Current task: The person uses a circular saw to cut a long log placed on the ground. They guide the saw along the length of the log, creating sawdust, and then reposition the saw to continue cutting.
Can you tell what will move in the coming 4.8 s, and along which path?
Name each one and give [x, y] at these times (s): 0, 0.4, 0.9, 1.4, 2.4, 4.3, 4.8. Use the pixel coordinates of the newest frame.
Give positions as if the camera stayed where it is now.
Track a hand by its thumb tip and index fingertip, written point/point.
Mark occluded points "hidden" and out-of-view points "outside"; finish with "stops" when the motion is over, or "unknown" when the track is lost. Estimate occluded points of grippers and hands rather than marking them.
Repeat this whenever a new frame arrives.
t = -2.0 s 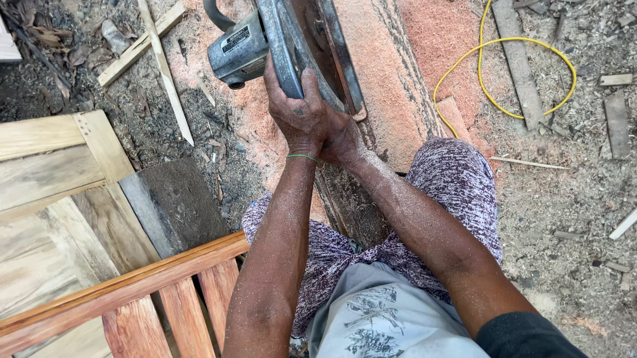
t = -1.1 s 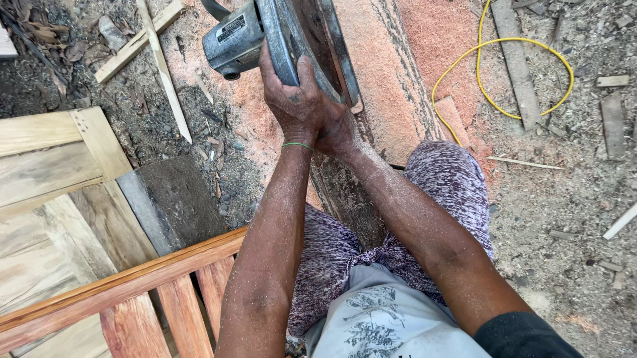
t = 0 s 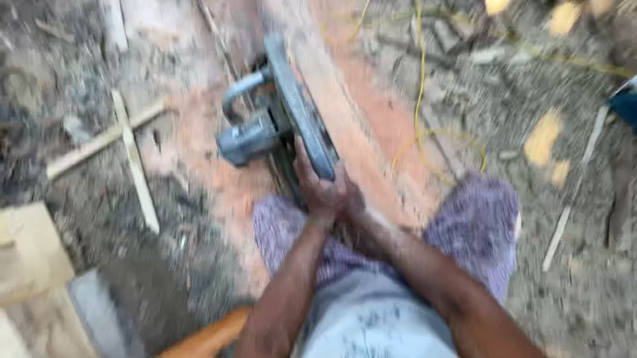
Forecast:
grey circular saw: [281, 114] [295, 109] [304, 106] [301, 97] [297, 103] [309, 145] [288, 170]
left hand: [340, 157]/[295, 132] [340, 157]/[303, 128] [337, 151]/[300, 123] [333, 143]/[298, 115] [331, 138]/[297, 114] unknown
right hand: [312, 191]/[315, 173] [316, 193]/[322, 170] [314, 193]/[320, 166] [309, 187]/[318, 155] [310, 196]/[314, 162] [302, 177]/[305, 154] [311, 162]/[321, 159]

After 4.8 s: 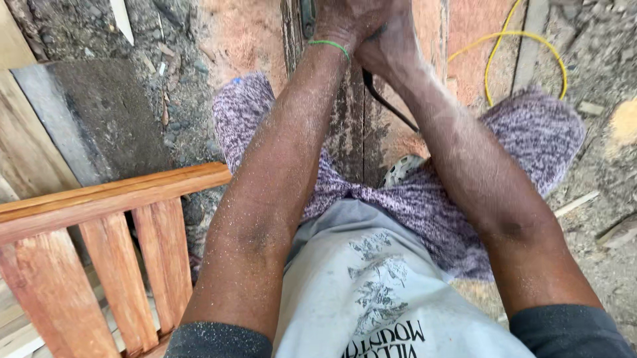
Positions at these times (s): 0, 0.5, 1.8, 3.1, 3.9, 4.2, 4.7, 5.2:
grey circular saw: [308, 15] outside outside outside outside outside outside outside
right hand: [346, 15]/[362, 14] [333, 27]/outside [325, 17]/outside [335, 22]/outside [337, 23]/outside [328, 10]/outside [329, 13]/outside [326, 7]/outside

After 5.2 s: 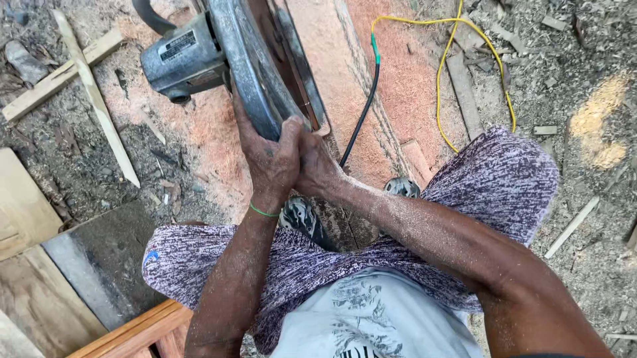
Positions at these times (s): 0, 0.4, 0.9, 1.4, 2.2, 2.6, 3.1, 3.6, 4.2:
grey circular saw: [237, 58] [248, 69] [244, 61] [237, 49] [225, 25] [230, 33] [230, 30] [226, 22] [235, 37]
left hand: [294, 125]/[241, 83] [301, 140]/[249, 99] [312, 142]/[246, 97] [302, 131]/[244, 81] [291, 101]/[230, 49] [307, 120]/[241, 73] [300, 101]/[262, 75] [295, 88]/[261, 64] [298, 99]/[256, 69]
right hand: [271, 160]/[282, 139] [277, 169]/[283, 142] [283, 168]/[286, 148] [286, 181]/[287, 143] [276, 155]/[277, 121] [278, 143]/[275, 116] [284, 157]/[294, 113] [281, 155]/[290, 107] [269, 132]/[274, 99]

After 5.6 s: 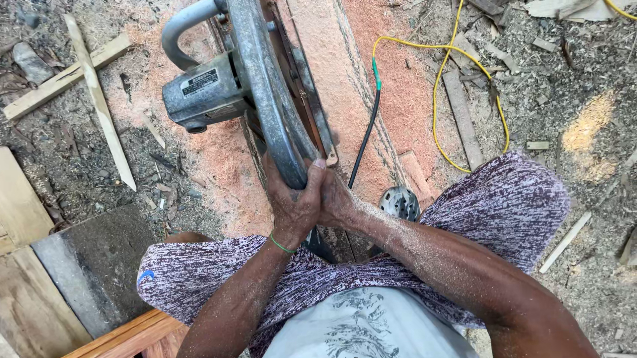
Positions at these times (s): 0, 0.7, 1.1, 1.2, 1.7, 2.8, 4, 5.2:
grey circular saw: [254, 85] [239, 52] [240, 41] [239, 43] [238, 40] [226, 1] [217, 7] outside
left hand: [319, 162]/[290, 143] [308, 127]/[280, 106] [304, 110]/[268, 84] [302, 109]/[264, 83] [301, 110]/[275, 93] [286, 68]/[254, 48] [301, 83]/[258, 51] [288, 58]/[252, 33]
right hand: [291, 194]/[294, 161] [282, 172]/[282, 134] [277, 151]/[275, 122] [277, 149]/[275, 118] [278, 151]/[277, 118] [265, 123]/[270, 88] [261, 118]/[277, 79] [260, 90]/[278, 35]

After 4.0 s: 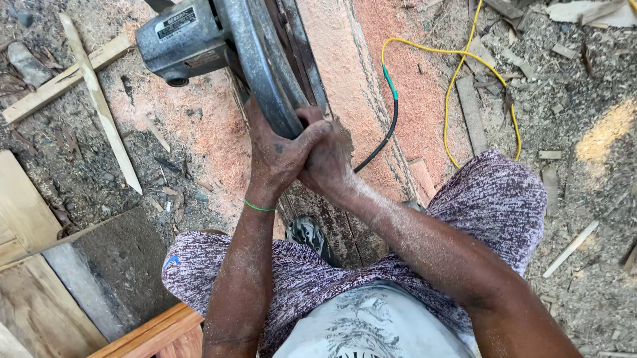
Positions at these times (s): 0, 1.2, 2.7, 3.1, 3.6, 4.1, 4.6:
grey circular saw: [237, 48] [234, 29] [232, 19] [228, 12] [227, 2] [228, 0] outside
left hand: [325, 130]/[278, 92] [311, 100]/[272, 71] [290, 74]/[242, 37] [288, 68]/[238, 24] [287, 53]/[236, 15] [284, 50]/[233, 16] [283, 42]/[232, 3]
right hand: [279, 153]/[296, 114] [278, 126]/[298, 72] [286, 125]/[296, 67] [279, 120]/[294, 58] [273, 117]/[291, 48] [271, 113]/[290, 46] [267, 110]/[289, 39]

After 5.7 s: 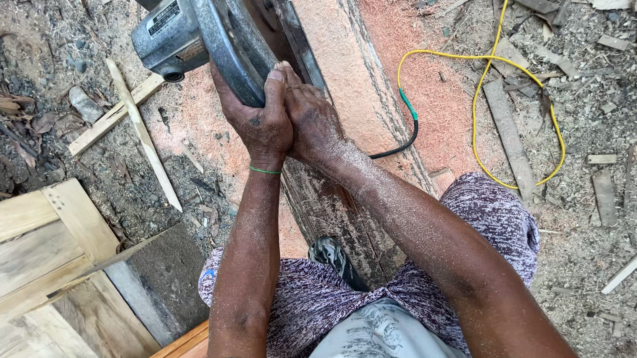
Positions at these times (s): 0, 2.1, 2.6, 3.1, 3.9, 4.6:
grey circular saw: [227, 40] hidden hidden [270, 38] [209, 5] outside
yellow and black power cord: [433, 53] [379, 87] [421, 35] stops
right hand: [269, 133]/[284, 65] [367, 152]/[379, 136] [323, 121]/[331, 89] [279, 104]/[289, 67] [257, 83]/[273, 54] [257, 72]/[269, 45]

